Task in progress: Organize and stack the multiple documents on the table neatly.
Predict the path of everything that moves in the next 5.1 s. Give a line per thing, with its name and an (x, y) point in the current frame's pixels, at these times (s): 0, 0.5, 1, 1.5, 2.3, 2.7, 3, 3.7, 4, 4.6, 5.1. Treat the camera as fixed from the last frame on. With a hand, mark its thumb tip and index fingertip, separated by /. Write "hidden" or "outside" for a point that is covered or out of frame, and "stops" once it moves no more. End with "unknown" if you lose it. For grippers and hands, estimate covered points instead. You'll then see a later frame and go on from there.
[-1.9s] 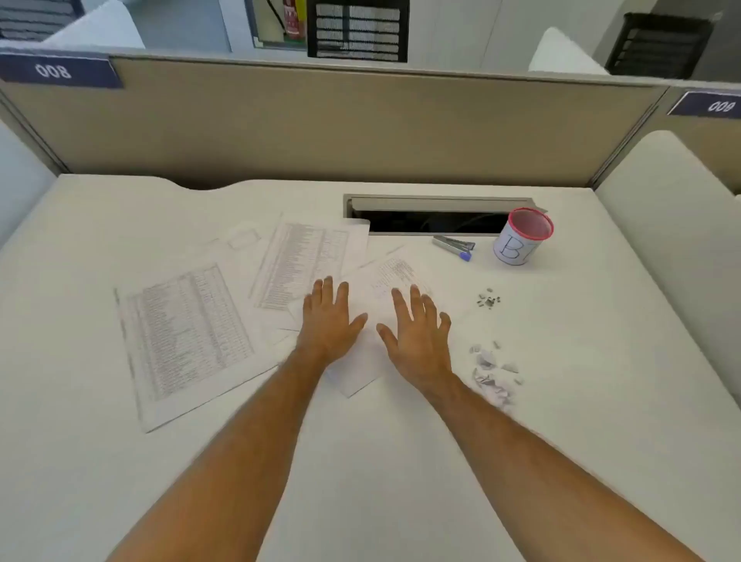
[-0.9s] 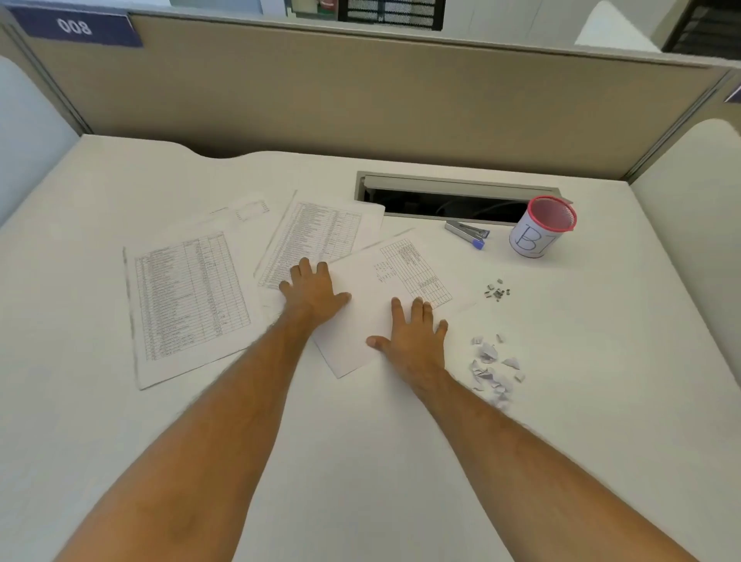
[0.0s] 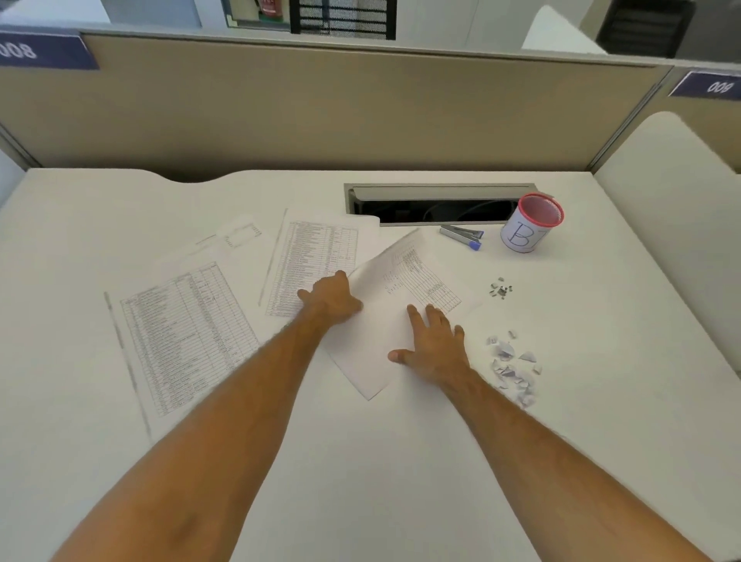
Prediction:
white sheet with small printed table: (388, 313) (387, 275) (379, 316) (376, 314) (387, 318) (400, 313) (428, 297) (427, 311) (435, 339) (411, 395) (398, 392)
sheet with full-page printed table: (315, 261) (315, 261) (318, 268) (316, 267) (323, 264) (327, 267) (331, 278) (342, 277) (377, 289) (386, 311) (385, 308)
white sheet with small printed box: (241, 257) (241, 257) (241, 257) (241, 257) (241, 257) (241, 257) (241, 257) (241, 257) (241, 257) (241, 257) (264, 267)
left hand: (358, 305)/(342, 290) (355, 293)/(346, 281) (291, 287)/(284, 282) (294, 285)/(263, 272) (307, 282)/(279, 274) (348, 291)/(290, 270) (344, 298)/(293, 275) (307, 277)/(299, 282) (341, 285)/(330, 292) (392, 345)/(377, 306) (281, 307)/(244, 292)
right hand: (390, 350)/(413, 304) (424, 297)/(475, 289) (423, 317)/(433, 320) (423, 318)/(436, 320) (437, 315)/(438, 317) (451, 303)/(449, 299) (486, 294)/(483, 288) (477, 297)/(474, 294) (450, 310)/(445, 307) (423, 317)/(424, 303) (439, 312)/(425, 295)

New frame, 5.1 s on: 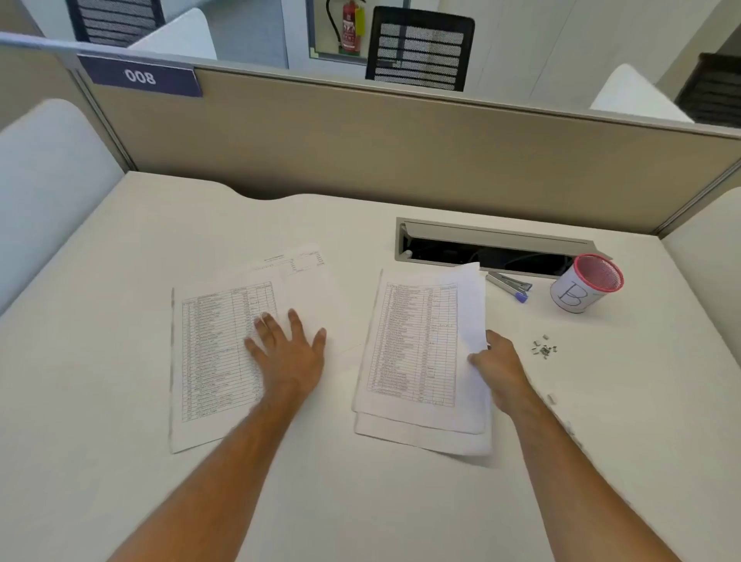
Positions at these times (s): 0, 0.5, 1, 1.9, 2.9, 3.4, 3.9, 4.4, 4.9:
white sheet with small printed table: (423, 438) (457, 414) (411, 447) (373, 437) hidden hidden hidden hidden hidden
sheet with full-page printed table: (419, 345) (456, 319) (397, 341) (365, 346) hidden hidden hidden hidden hidden
sheet with full-page printed table: (228, 351) (231, 357) (273, 374) (253, 335) (351, 366) (356, 344) (346, 347) (353, 348) (381, 344)
white sheet with small printed box: (315, 295) (321, 316) (298, 302) hidden hidden hidden hidden hidden hidden
left hand: (320, 330)/(289, 310) (343, 354)/(300, 319) (317, 353)/(290, 330) (223, 291)/(237, 292) (315, 339)/(318, 335) (305, 335)/(287, 311) (342, 354)/(305, 319) (342, 359)/(307, 324) (348, 317)/(317, 295)
right hand: (475, 362)/(464, 342) (512, 335)/(499, 316) (448, 352)/(439, 333) (417, 355)/(406, 341) (397, 336)/(398, 343) (412, 344)/(404, 325) (383, 341)/(409, 327) (392, 343)/(402, 337) (425, 345)/(427, 325)

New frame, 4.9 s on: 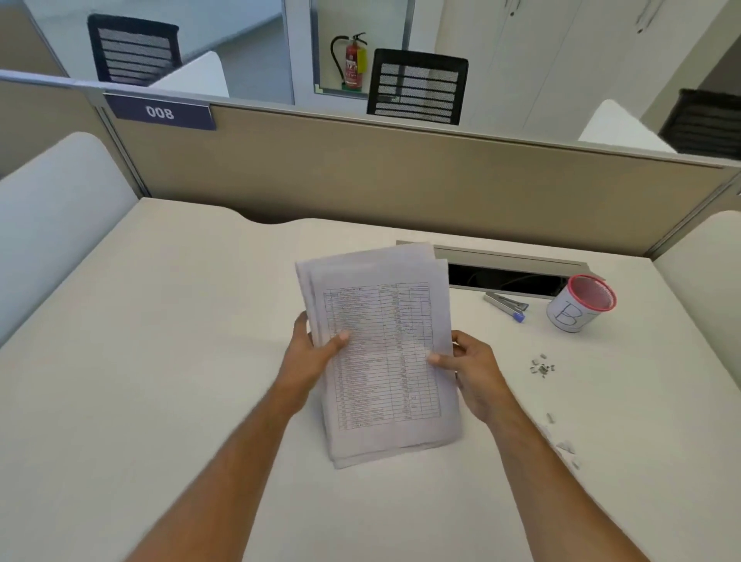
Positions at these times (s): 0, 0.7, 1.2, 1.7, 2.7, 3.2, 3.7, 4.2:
sheet with full-page printed table: (382, 357) (440, 304) (447, 313) (446, 313) (462, 357) (465, 352) (439, 366) (431, 371)
left hand: (351, 334)/(320, 314) (387, 299)/(394, 285) (395, 302)/(395, 294) (394, 316)/(394, 308) (370, 353)/(361, 332) (382, 341)/(371, 323) (401, 314)/(398, 303) (397, 312)/(393, 307)
right hand: (425, 362)/(427, 342) (470, 323)/(477, 301) (477, 322)/(493, 295) (483, 327)/(489, 302) (465, 311)/(461, 300) (481, 305)/(476, 305) (477, 360)/(473, 341) (466, 366)/(463, 347)

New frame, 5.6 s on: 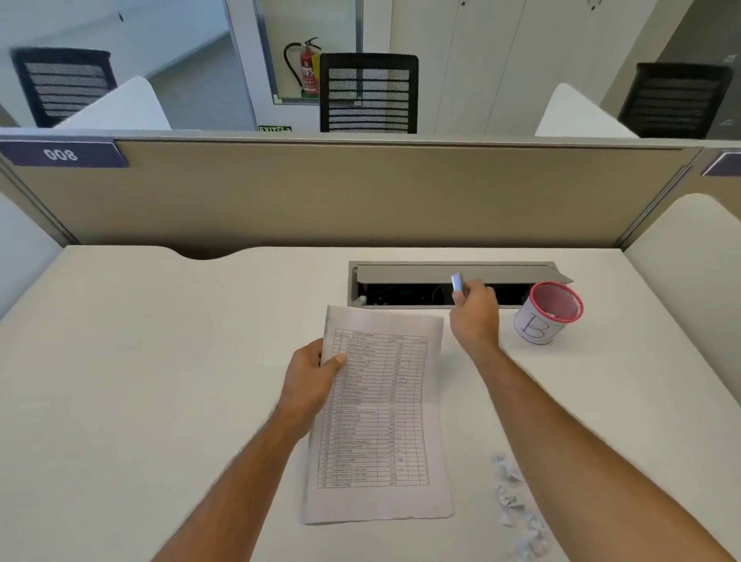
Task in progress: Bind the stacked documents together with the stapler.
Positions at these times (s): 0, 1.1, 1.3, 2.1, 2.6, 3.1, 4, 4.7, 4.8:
sheet with full-page printed table: (376, 411) (379, 466) (378, 471) (381, 484) (377, 474) (371, 487) (370, 482) (338, 462) (338, 458)
small silver and blue stapler: (459, 286) (360, 300) (357, 299) (354, 304) (353, 302) (347, 307) (342, 309) (426, 328) (436, 331)
left hand: (343, 354)/(349, 345) (349, 385)/(360, 379) (349, 387)/(360, 382) (357, 391)/(367, 391) (352, 390)/(364, 387) (347, 377)/(357, 385) (344, 377)/(358, 378) (304, 360)/(305, 357) (302, 357)/(302, 357)
right hand: (462, 292)/(460, 292) (355, 288)/(359, 290) (351, 281)/(356, 298) (346, 278)/(351, 307) (350, 276)/(350, 304) (343, 281)/(346, 308) (328, 278)/(336, 320) (442, 286)/(423, 303) (446, 297)/(431, 309)

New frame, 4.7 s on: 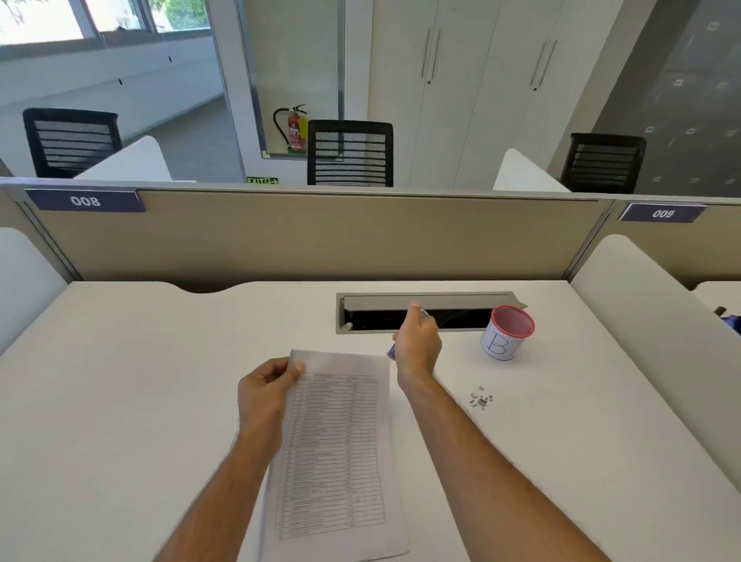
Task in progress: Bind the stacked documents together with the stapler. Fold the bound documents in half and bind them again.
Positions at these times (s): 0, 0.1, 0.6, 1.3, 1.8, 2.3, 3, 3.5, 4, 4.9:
sheet with full-page printed table: (333, 454) (333, 453) (336, 442) (350, 432) (362, 432) (367, 439) (347, 453) (340, 400) (343, 431) (350, 430)
small silver and blue stapler: (405, 336) (413, 341) (431, 341) (433, 340) (432, 337) (446, 342) stops
left hand: (304, 367)/(305, 365) (302, 366)/(302, 367) (300, 360)/(302, 361) (309, 352)/(309, 363) (320, 350)/(322, 364) (324, 357)/(325, 369) (337, 339)/(340, 350) (311, 306)/(327, 308) (318, 311)/(322, 297) (356, 342)/(340, 301)
right hand: (417, 304)/(402, 320) (420, 314)/(409, 326) (433, 347)/(434, 342) (442, 347)/(434, 340) (444, 346)/(433, 333) (406, 338)/(400, 328) (324, 368)/(345, 339) (354, 334)/(348, 345) (357, 334)/(349, 325) (369, 323)/(354, 322)

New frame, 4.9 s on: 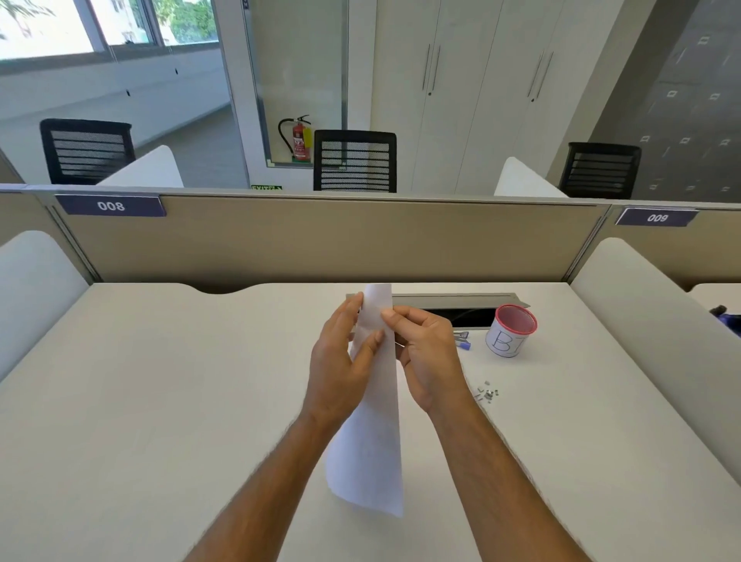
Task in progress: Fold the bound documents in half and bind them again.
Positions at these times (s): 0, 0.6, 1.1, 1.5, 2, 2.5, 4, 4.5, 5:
sheet with full-page printed table: (370, 411) (369, 407) (365, 434) (362, 442) (362, 431) (360, 423) (362, 455) (365, 462) (370, 459)
small silver and blue stapler: (461, 341) (461, 341) (461, 341) (461, 341) (461, 341) (458, 335) (351, 378) (354, 380) (360, 379)
left hand: (374, 332)/(359, 294) (348, 314)/(362, 307) (332, 353)/(337, 347) (328, 369)/(335, 366) (331, 360)/(332, 357) (329, 354)/(333, 356) (331, 370)/(343, 371) (335, 374)/(347, 373) (339, 371)/(352, 371)
right hand: (387, 313)/(373, 313) (371, 309)/(357, 305) (382, 357)/(371, 355) (386, 376)/(377, 373) (388, 365)/(379, 366) (439, 345)/(437, 334) (342, 375)/(340, 380) (349, 378)/(345, 380) (353, 378)/(350, 378)

